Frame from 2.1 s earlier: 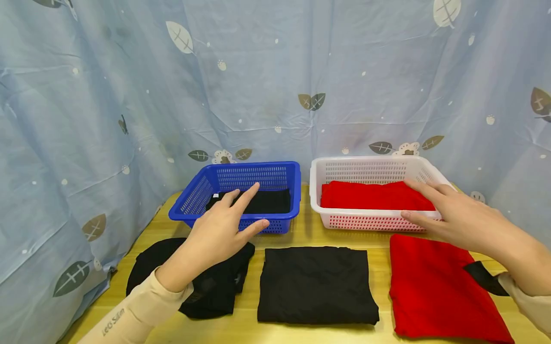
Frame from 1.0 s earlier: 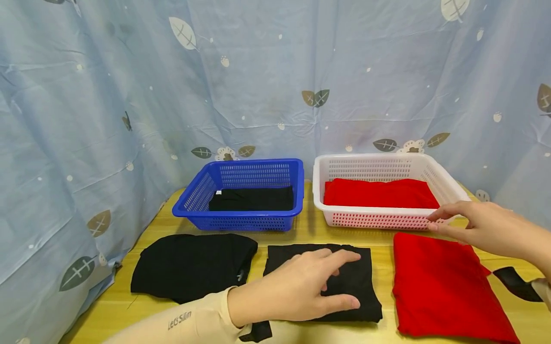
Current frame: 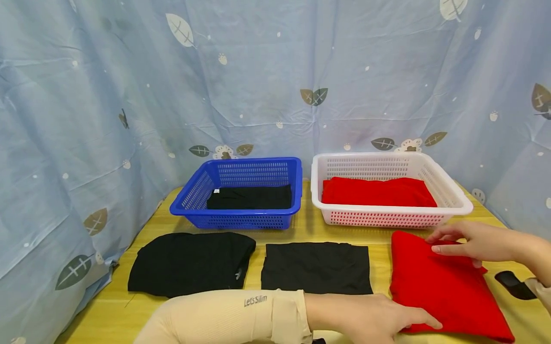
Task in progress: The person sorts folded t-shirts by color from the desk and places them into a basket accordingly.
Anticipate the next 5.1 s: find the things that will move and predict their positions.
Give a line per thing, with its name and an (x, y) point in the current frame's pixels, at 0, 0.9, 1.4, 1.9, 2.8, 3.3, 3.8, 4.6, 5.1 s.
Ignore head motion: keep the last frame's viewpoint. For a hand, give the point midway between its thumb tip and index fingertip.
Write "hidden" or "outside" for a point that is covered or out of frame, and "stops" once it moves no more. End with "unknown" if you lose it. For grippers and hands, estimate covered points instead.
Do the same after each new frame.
folded red t-shirt: (443, 284) (452, 284) (451, 288) (454, 289) (458, 288) (452, 261) (421, 216) (375, 177) (369, 173)
left hand: (425, 343) (425, 304) (420, 313) (425, 302) (435, 300) (426, 268) (394, 222) (352, 172) (348, 167)
right hand: (432, 249) (465, 261) unknown

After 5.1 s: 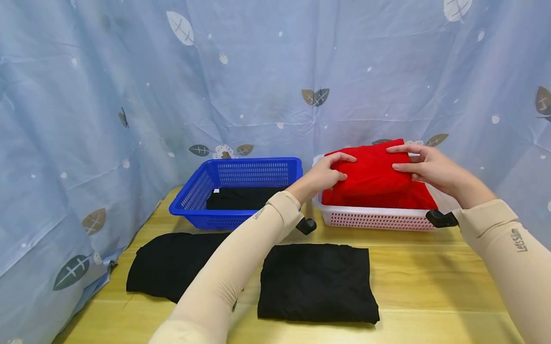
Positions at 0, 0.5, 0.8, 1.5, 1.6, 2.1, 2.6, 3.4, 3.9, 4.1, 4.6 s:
folded red t-shirt: (370, 175) (372, 184) (372, 189) (367, 190) stops
folded black t-shirt: (317, 283) (317, 283) (317, 283) (317, 283) (317, 283) (317, 283) (317, 283) (317, 283) (318, 283) (318, 283) (328, 283)
left hand: (349, 169) (349, 179) (346, 181) (334, 183) (333, 186) (319, 204) (294, 229) (274, 266) (274, 274) (275, 278) (284, 281)
right hand: (388, 158) (392, 172) (397, 176) (387, 174) (386, 176) (380, 190) (382, 215) (376, 262) (366, 271) (362, 272) (366, 270)

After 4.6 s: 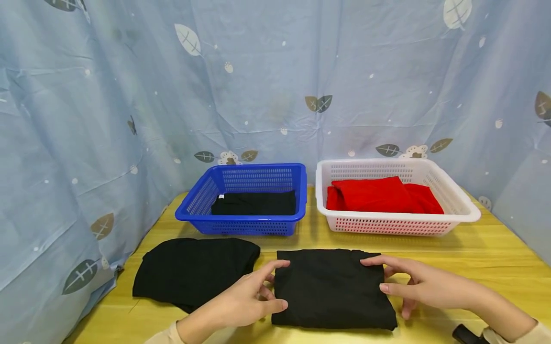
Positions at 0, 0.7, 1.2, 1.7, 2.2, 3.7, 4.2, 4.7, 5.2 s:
folded black t-shirt: (332, 289) (336, 289) (329, 293) (327, 295) (324, 290) (291, 225) (277, 202) (260, 184) (252, 184)
left hand: (288, 285) (292, 282) (293, 287) (294, 290) (291, 285) (259, 220) (247, 198) (235, 183) (227, 181)
right hand: (371, 275) (363, 280) (351, 288) (346, 291) (343, 286) (312, 223) (295, 200) (278, 182) (262, 178)

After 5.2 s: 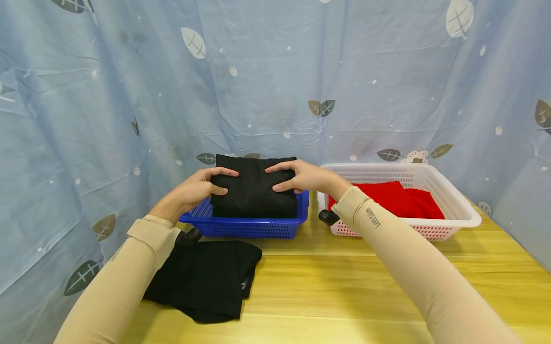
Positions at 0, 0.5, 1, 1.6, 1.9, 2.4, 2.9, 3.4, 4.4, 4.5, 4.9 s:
folded black t-shirt: (256, 186) (254, 189) (254, 191) (254, 202) stops
left hand: (231, 183) (232, 186) (233, 188) (223, 193) (223, 194) (222, 193) (220, 193) (205, 202) (166, 247) (162, 251) (156, 258)
right hand: (266, 180) (265, 184) (265, 185) (273, 187) (272, 190) (270, 190) (270, 192) (266, 201) (246, 256) (244, 259) (235, 268)

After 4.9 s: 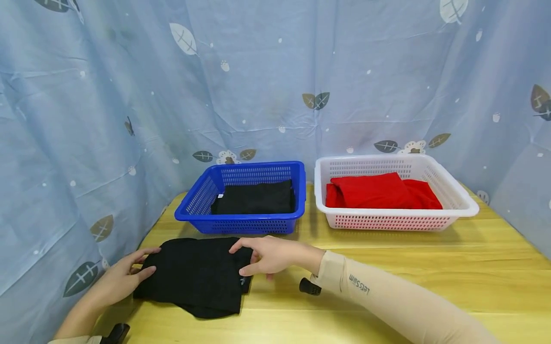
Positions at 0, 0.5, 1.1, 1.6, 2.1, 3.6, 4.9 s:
folded black t-shirt: (197, 275) (200, 275) (211, 279) (232, 281) (253, 282) (263, 282) (251, 243)
left hand: (155, 258) (159, 260) (171, 264) (190, 268) (209, 274) (232, 271) (213, 238)
right hand: (233, 265) (237, 273) (249, 277) (273, 277) (296, 274) (286, 269) (281, 233)

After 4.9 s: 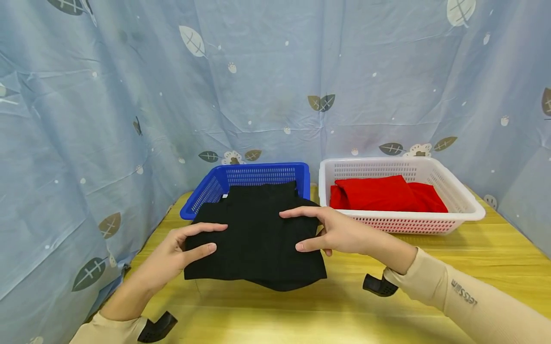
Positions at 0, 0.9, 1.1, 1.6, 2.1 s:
folded black t-shirt: (257, 242) (250, 194) (248, 187) (246, 177) (247, 179)
left hand: (218, 236) (214, 187) (214, 180) (217, 171) (219, 173)
right hand: (285, 233) (275, 185) (273, 178) (269, 172) (268, 174)

